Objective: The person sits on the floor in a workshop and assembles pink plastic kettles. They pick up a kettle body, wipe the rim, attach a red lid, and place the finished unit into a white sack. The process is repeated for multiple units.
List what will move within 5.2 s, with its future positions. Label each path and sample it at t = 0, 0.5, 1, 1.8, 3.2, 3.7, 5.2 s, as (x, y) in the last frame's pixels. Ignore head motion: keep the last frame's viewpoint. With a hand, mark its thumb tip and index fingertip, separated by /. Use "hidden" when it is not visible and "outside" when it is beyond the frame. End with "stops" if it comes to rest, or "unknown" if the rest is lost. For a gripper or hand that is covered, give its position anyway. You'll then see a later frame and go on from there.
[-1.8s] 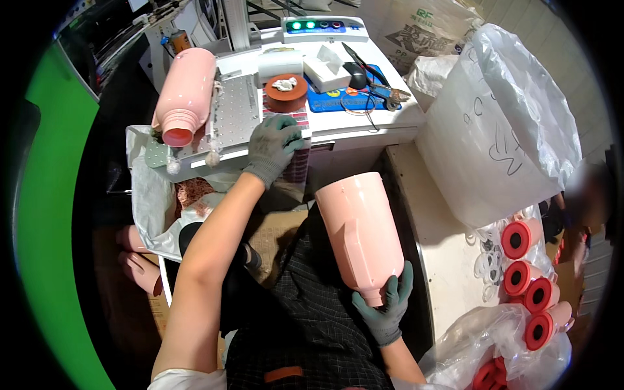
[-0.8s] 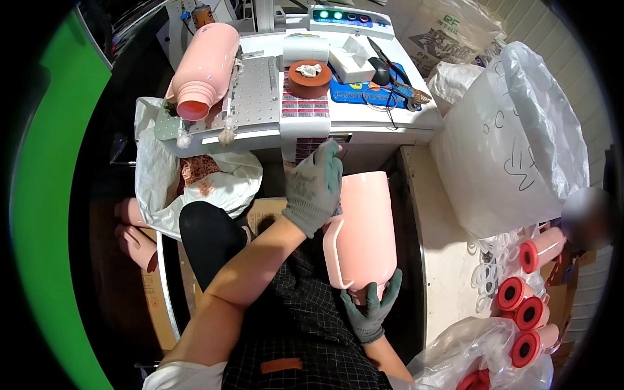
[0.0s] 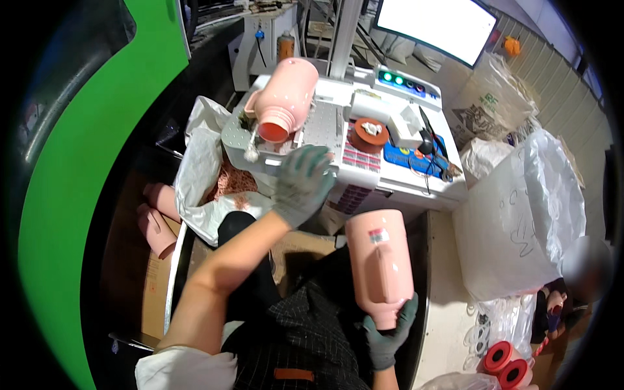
pink kettle body: (380, 263) (387, 174) (276, 93) (302, 89) (283, 96) stops
pink kettle body: (286, 97) (255, 115) (274, 296) (290, 296) (300, 283) (328, 271) (370, 333)
red round lid: hidden hidden hidden hidden outside (394, 271) (398, 306)
small red and grey sticker: (376, 235) (370, 131) hidden hidden hidden hidden hidden
left hand: (329, 174)/(330, 155) (246, 153)/(235, 123) (291, 301)/(285, 259) (296, 309)/(305, 266) (292, 247)/(296, 221) (281, 254)/(279, 239) (317, 354)/(348, 349)
right hand: (368, 318)/(410, 297) (378, 243)/(420, 209) (274, 136)/(255, 113) (272, 136)/(258, 111) outside (386, 284)/(406, 264) (387, 325)/(399, 311)

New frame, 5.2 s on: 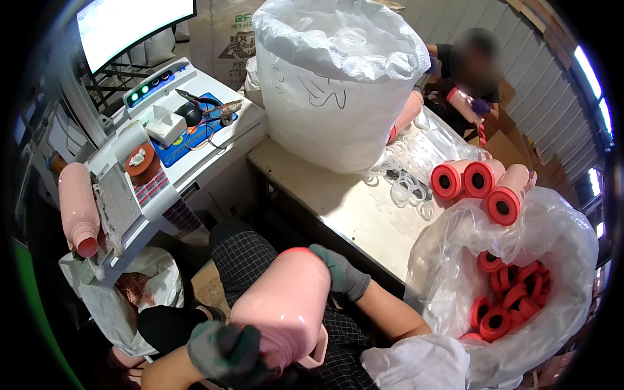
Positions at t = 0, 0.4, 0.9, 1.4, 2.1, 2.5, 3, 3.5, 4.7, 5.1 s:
pink kettle body: (283, 307) hidden hidden hidden hidden hidden hidden hidden (420, 142) (420, 142)
pink kettle body: (121, 356) (121, 356) (121, 356) (126, 353) (135, 340) (205, 336) (191, 338) (170, 337) (228, 317) (223, 310)
red round lid: (297, 253) hidden hidden hidden hidden hidden hidden hidden (415, 154) (415, 154)
pink cross-shaped plastic sprue: hidden hidden hidden hidden (172, 277) (258, 320) (255, 322) (252, 324) hidden hidden
left hand: (264, 362)/(265, 346) (255, 311)/(211, 280) (151, 362)/(156, 366) (134, 343)/(146, 361) (199, 350)/(157, 352) (271, 346)/(226, 299) (282, 322)/(255, 286) (256, 332)/(222, 298) (236, 324)/(210, 291) (233, 318)/(211, 285)
right hand: (308, 276)/(303, 256) (433, 213)/(424, 206) (313, 186)/(293, 192) (277, 202)/(262, 208) (162, 339)/(142, 270) (278, 339)/(234, 297) (276, 323)/(273, 309) (245, 331)/(238, 324) (419, 188)/(419, 180) (417, 188)/(419, 186)

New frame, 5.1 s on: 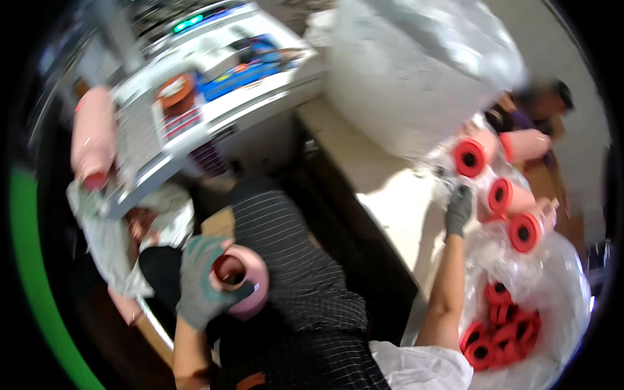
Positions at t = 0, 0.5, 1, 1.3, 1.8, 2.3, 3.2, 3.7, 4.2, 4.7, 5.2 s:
pink kettle body: (240, 281) (161, 304) (159, 325) (155, 328) (226, 312) (220, 294) (300, 206) (286, 210) (292, 216) (291, 218) (289, 223)
white plastic ring: (447, 190) (215, 255) (231, 281) hidden hidden hidden hidden hidden hidden hidden hidden
small red and grey sticker: hidden hidden hidden hidden hidden hidden hidden hidden hidden (241, 216) (264, 208)
strip of label stickers: (203, 154) (203, 154) (203, 154) (203, 154) (203, 154) (203, 154) (203, 154) (210, 167) (206, 172) (198, 163) (198, 163)
left hand: (243, 285)/(228, 245) (241, 293)/(219, 271) (223, 268)/(216, 253) (211, 262)/(204, 254) (235, 240)/(231, 221) (225, 293)/(210, 271) (193, 191)/(192, 193) (229, 205)/(210, 193) (214, 221)/(208, 215) (231, 226)/(232, 219) (258, 205)/(255, 207)
right hand: (456, 190)/(458, 188) (232, 285)/(229, 270) (232, 295)/(232, 276) (229, 295)/(233, 278) (294, 298)/(305, 276) (328, 303)/(326, 244) (350, 258)/(375, 212) (335, 260)/(365, 213) (337, 262)/(366, 218) (334, 267)/(361, 225) (329, 273)/(362, 228)

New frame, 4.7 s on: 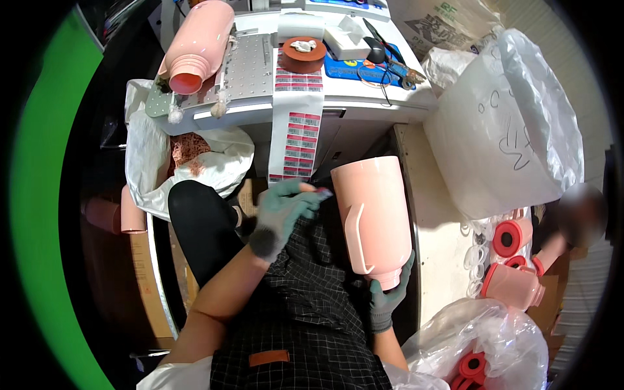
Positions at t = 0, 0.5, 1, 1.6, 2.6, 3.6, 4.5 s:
pink kettle body: (199, 43) (199, 43) (199, 37) (208, 269) (258, 255) (272, 242) (310, 226)
pink kettle body: (374, 218) (373, 223) (379, 176) (195, 52) (198, 45) stops
red round lid: hidden hidden hidden hidden hidden outside (474, 303)
small red and grey sticker: (323, 193) (346, 197) (372, 133) hidden hidden hidden hidden
left hand: (308, 197)/(312, 191) (343, 191)/(337, 192) (197, 106)/(199, 81) (230, 259)/(202, 216) (214, 225)/(217, 185) (242, 198)/(243, 166) (269, 196)/(268, 174)
right hand: (370, 279)/(408, 254) (366, 282)/(408, 257) (414, 240)/(420, 202) (205, 104)/(221, 48) (356, 228)/(395, 204) (444, 388)/outside (352, 268)/(387, 240)

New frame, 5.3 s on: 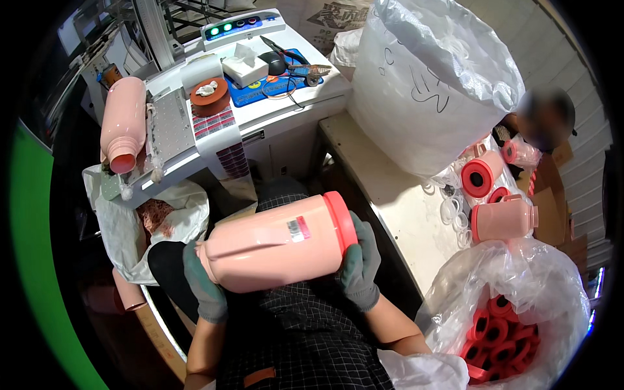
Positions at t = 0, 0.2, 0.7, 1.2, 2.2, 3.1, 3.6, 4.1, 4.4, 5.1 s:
pink kettle body: (270, 249) (283, 271) (297, 249) (493, 180) hidden (478, 161) stops
pink kettle body: (129, 290) (129, 290) (129, 290) (129, 290) (134, 281) (228, 304) (229, 302) (240, 246) (211, 287) (223, 290)
red round lid: (340, 228) (334, 226) (358, 225) (459, 211) hidden (464, 174) stops
pink cross-shaped plastic sprue: hidden hidden hidden hidden hidden hidden hidden (259, 287) (213, 283) (267, 290)
left hand: (201, 253)/(203, 242) (227, 285)/(223, 270) (245, 270)/(221, 226) (284, 271)/(274, 229) (141, 294)/(144, 298) (198, 245)/(201, 240) (202, 213)/(192, 199) (176, 279)/(151, 255) (244, 294)/(201, 255) (273, 308)/(251, 241)
right hand: (349, 244)/(344, 217) (352, 221)/(332, 221) (374, 229)/(359, 221) (485, 199)/(478, 183) (456, 133)/(453, 126) (224, 259)/(226, 254) (237, 254)/(230, 243) (245, 194)/(250, 202) (250, 232)/(248, 226) (267, 291)/(261, 281)

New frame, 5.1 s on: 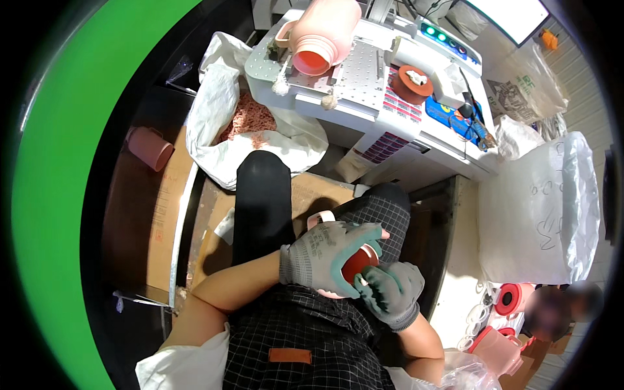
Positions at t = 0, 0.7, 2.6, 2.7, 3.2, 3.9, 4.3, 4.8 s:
pink kettle body: (346, 261) (335, 246) (377, 270) (383, 274) (377, 256) (371, 260) (366, 267) (410, 272)
white plastic ring: hidden hidden (448, 252) (430, 248) (361, 241) (346, 258) (344, 262) hidden
left hand: (359, 300)/(391, 236) (336, 290)/(347, 244) (345, 265)/(366, 210) (349, 268)/(374, 222) (346, 279)/(348, 260) (347, 246)/(350, 235) (340, 255)/(352, 245) (362, 208)/(364, 191)
right hand: (359, 281)/(368, 271) (335, 169)/(356, 140) (473, 285)/(476, 277) (448, 267)/(448, 253) (341, 284)/(358, 262) (329, 276)/(344, 267) (329, 278)/(346, 276) (397, 281)/(409, 274)

